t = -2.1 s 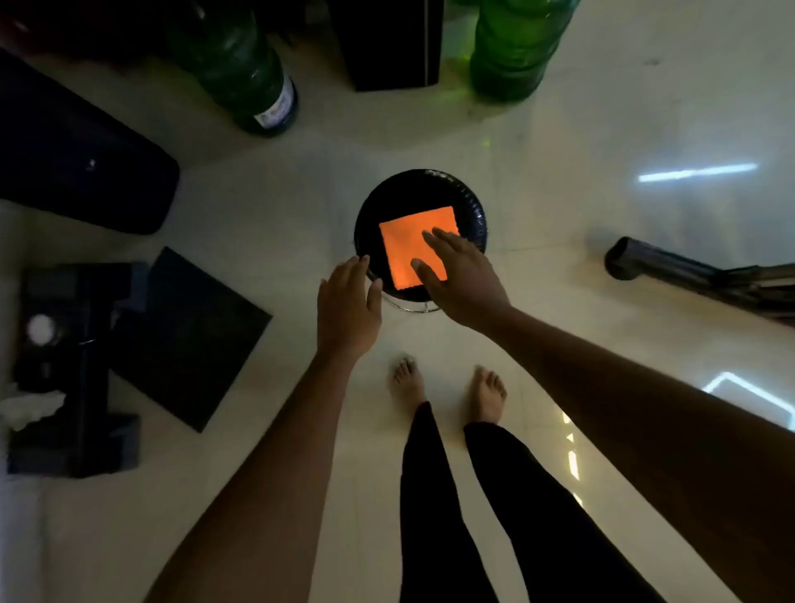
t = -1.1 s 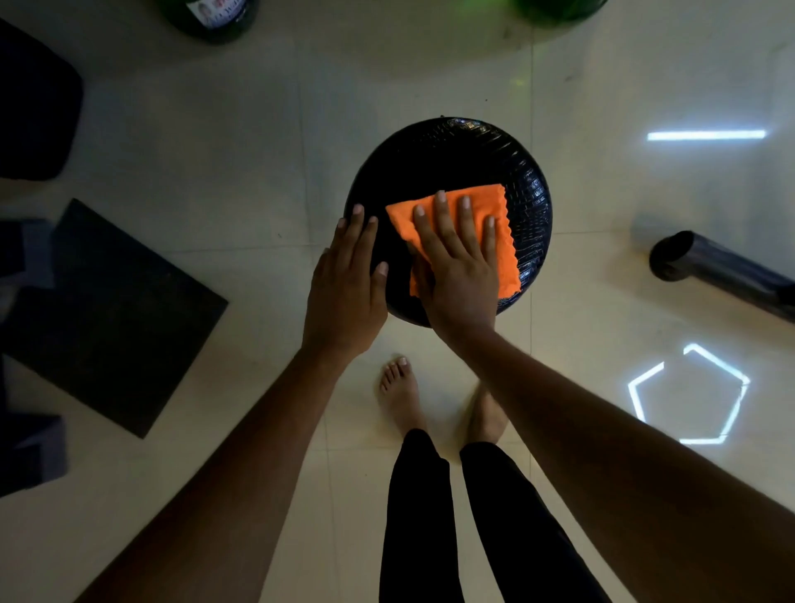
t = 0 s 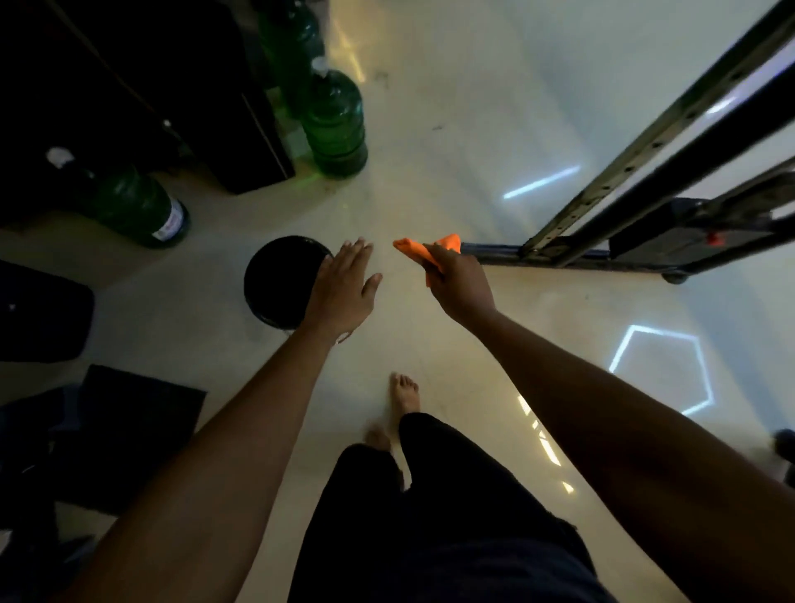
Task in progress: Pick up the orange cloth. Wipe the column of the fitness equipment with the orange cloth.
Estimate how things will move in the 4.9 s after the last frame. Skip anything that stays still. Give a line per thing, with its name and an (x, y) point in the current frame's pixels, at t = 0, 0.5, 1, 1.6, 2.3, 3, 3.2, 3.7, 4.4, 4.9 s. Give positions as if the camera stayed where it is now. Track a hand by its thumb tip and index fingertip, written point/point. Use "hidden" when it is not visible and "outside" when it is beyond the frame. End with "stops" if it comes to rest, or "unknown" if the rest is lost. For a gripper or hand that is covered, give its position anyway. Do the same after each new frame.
orange cloth: (429, 251) outside hidden hidden hidden hidden hidden hidden hidden hidden
left hand: (377, 273)/(368, 243) (706, 307)/(715, 247) unknown
right hand: (424, 260)/(419, 255) outside unknown

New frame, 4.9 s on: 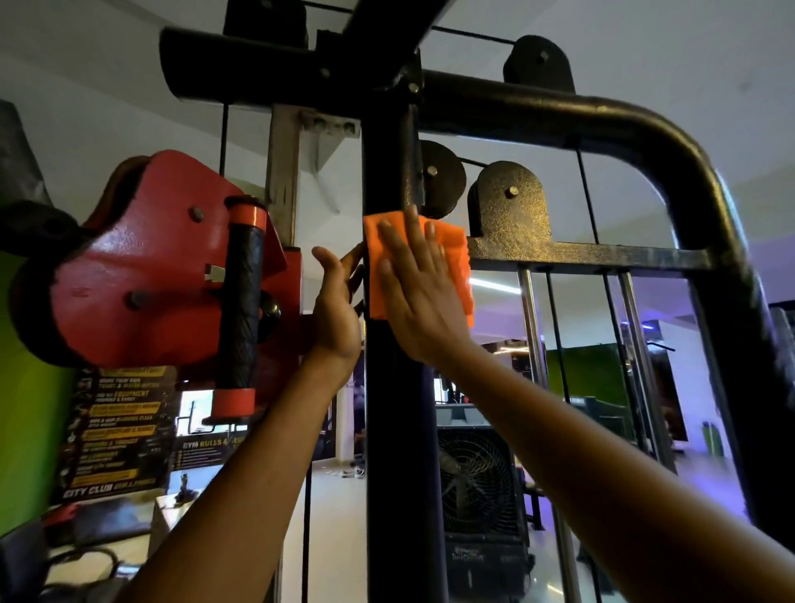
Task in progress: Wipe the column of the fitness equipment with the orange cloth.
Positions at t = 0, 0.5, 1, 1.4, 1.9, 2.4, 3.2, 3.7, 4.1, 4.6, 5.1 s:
orange cloth: (419, 267) (410, 365) (415, 427) (403, 470) (410, 399) (408, 440) (409, 495) outside outside outside outside
left hand: (321, 255)/(369, 243) (309, 255)/(364, 248) (360, 298)/(371, 280) (352, 311)/(371, 296) (345, 308)/(369, 296) (356, 322)/(372, 300) (383, 390)/(364, 345) (379, 455)/(365, 410) (375, 478)/(373, 435) (377, 544)/(372, 491) (376, 595)/(374, 545)
right hand: (384, 263)/(389, 217) (385, 376)/(403, 316) (386, 425)/(408, 367) (381, 466)/(407, 405) (409, 391)/(444, 351) (392, 443)/(431, 388) (378, 504)/(414, 443) outside/(418, 569) outside/(425, 552) outside outside

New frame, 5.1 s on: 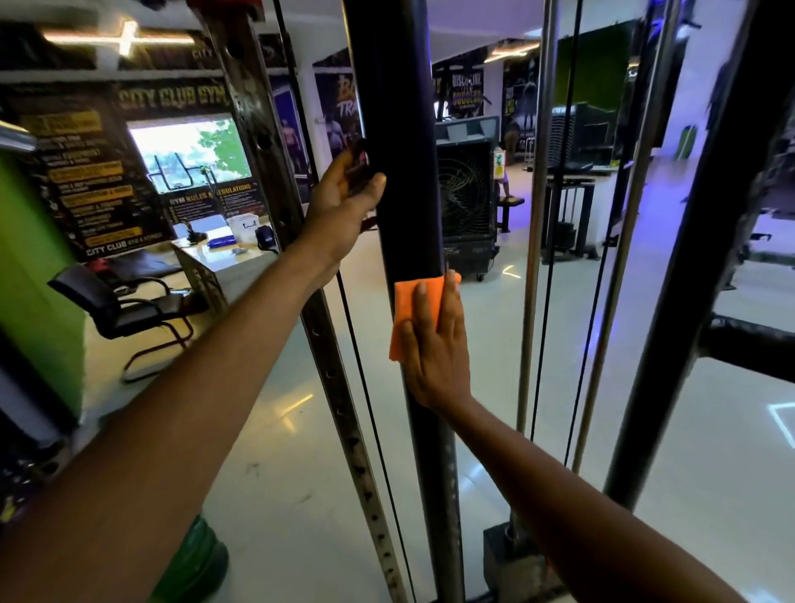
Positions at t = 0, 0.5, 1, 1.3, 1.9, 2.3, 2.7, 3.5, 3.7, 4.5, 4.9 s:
orange cloth: (422, 317) (427, 342) (433, 354) (442, 383) (437, 378) (439, 398) (448, 445) (446, 479) (450, 495) (448, 507) (448, 512)
left hand: (381, 183)/(374, 149) (388, 237)/(378, 208) (396, 292)/(386, 269) (402, 316)/(391, 295) (406, 344)/(397, 323) (411, 390)/(401, 367) (417, 422)/(411, 395) (419, 445)/(419, 425) (418, 444)/(410, 420) (419, 455)/(414, 433) (419, 460)/(415, 440)
right hand: (405, 322)/(426, 281) (412, 343)/(443, 300) (418, 362)/(449, 318) (427, 395)/(449, 350) (428, 384)/(455, 342) (436, 406)/(455, 364) (453, 448)/(458, 408) (449, 481)/(461, 448) (446, 499)/(459, 470) (435, 513)/(451, 484) (436, 516)/(452, 488)

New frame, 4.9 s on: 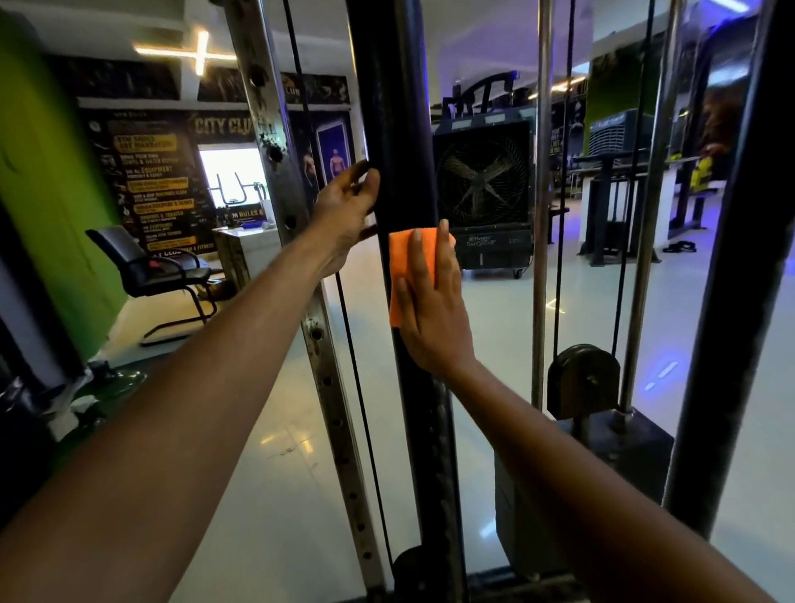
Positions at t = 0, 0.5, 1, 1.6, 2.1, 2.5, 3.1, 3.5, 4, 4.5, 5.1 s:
orange cloth: (419, 276) (424, 297) (425, 308) (425, 341) (425, 339) (430, 370) (429, 363) (431, 384) (431, 416) (433, 439) (427, 404)
left hand: (375, 177)/(376, 168) (378, 212)/(383, 206) (380, 228)/(383, 217) (382, 236)/(386, 228) (384, 271)/(388, 259) (386, 274)/(391, 261) (391, 307)/(395, 295) (394, 344)/(395, 329) (396, 376)/(401, 362) (397, 374)/(400, 355) (397, 371)/(402, 353)
right hand: (400, 280)/(426, 233) (406, 304)/(430, 260) (412, 318)/(441, 273) (407, 357)/(429, 309) (405, 351)/(430, 305) (408, 382)/(434, 339) (411, 372)/(438, 334) (415, 397)/(441, 361) (418, 425)/(441, 389) (418, 449)/(444, 411) (420, 412)/(448, 375)

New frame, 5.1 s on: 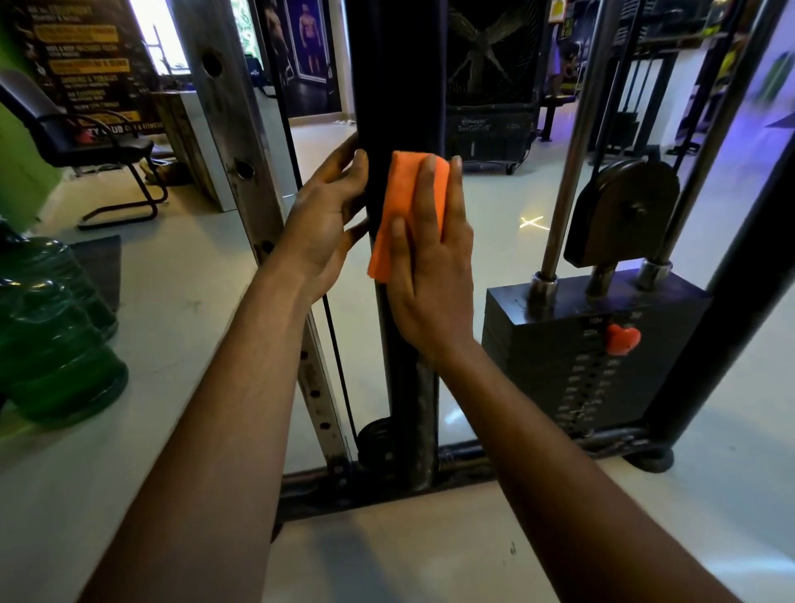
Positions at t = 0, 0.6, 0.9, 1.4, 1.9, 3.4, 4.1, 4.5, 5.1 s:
orange cloth: (407, 216) (422, 302) (408, 282) (420, 283) (415, 314) (412, 339) (413, 370) (415, 379) (411, 355)
left hand: (362, 163)/(371, 145) (357, 193)/(371, 162) (355, 204)/(372, 180) (354, 217)/(370, 189) (362, 237)/(375, 205) (375, 274)/(377, 245) (382, 294)/(386, 271) (381, 301)/(386, 278) (384, 315)/(387, 292)
right hand: (395, 227)/(442, 171) (389, 317)/(423, 265) (383, 292)/(420, 241) (388, 303)/(427, 247) (388, 335)/(423, 282) (394, 348)/(432, 303) (391, 386)/(425, 346) (395, 394)/(426, 356) (393, 366)/(428, 331)

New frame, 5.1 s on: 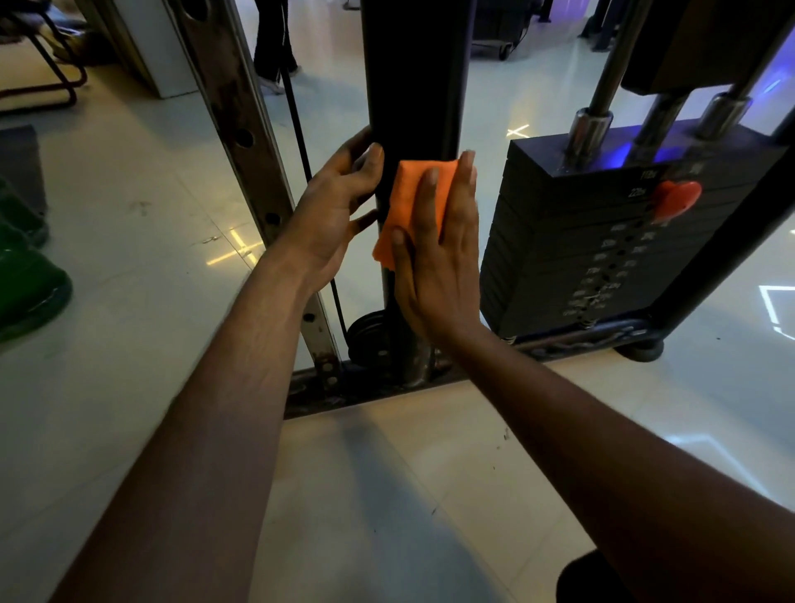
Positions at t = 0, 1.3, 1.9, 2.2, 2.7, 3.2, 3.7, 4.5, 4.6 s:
orange cloth: (420, 214) (425, 308) (418, 318) (422, 337) (417, 346) (423, 360) (429, 370) (441, 372) (437, 371)
left hand: (382, 157)/(383, 135) (390, 254)/(401, 244) (394, 279)/(407, 275) (392, 280)/(395, 260) (388, 321)/(378, 285) (386, 354)/(375, 315) (372, 370)/(368, 339) stops
right hand: (394, 234)/(445, 175) (408, 330)/(432, 284) (406, 332)/(434, 290) (403, 354)/(432, 319) (406, 359)/(439, 327) (407, 373)/(443, 341) (405, 385)/(440, 355) (412, 393)/(438, 359) (412, 383)/(441, 352)

